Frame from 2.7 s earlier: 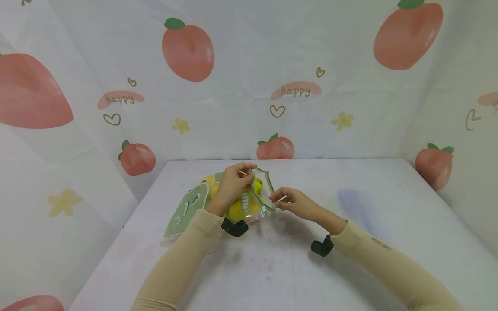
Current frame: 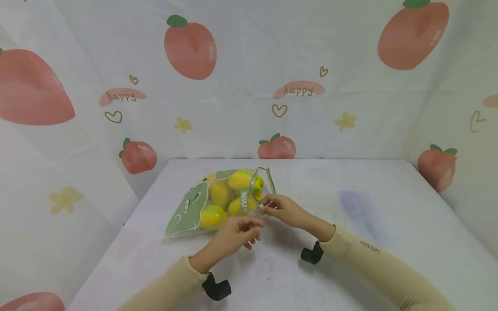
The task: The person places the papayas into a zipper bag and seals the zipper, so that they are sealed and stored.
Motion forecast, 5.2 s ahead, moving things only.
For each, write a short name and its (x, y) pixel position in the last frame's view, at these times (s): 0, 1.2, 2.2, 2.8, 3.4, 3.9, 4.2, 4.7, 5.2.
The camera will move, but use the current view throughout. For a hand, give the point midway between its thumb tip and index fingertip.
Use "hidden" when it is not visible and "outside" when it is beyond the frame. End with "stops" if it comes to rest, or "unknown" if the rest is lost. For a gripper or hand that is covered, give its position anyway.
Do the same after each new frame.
clear zipper bag with green cartoon print, filled with papayas: (221, 202) (220, 203) (221, 201) (224, 204) (238, 207) stops
left hand: (260, 230) (257, 217) (259, 220) (265, 232) (275, 251) (275, 249) (275, 249) (268, 262) unknown
right hand: (259, 212) (258, 212) (255, 201) (262, 184) (281, 168) (285, 166) (285, 167) (285, 171) unknown

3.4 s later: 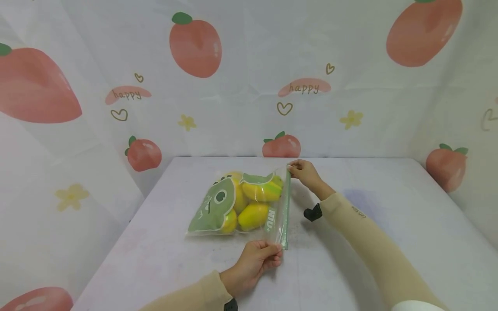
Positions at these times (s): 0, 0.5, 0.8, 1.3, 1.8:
left hand: (279, 250) (279, 248) (280, 248) (273, 261) unknown

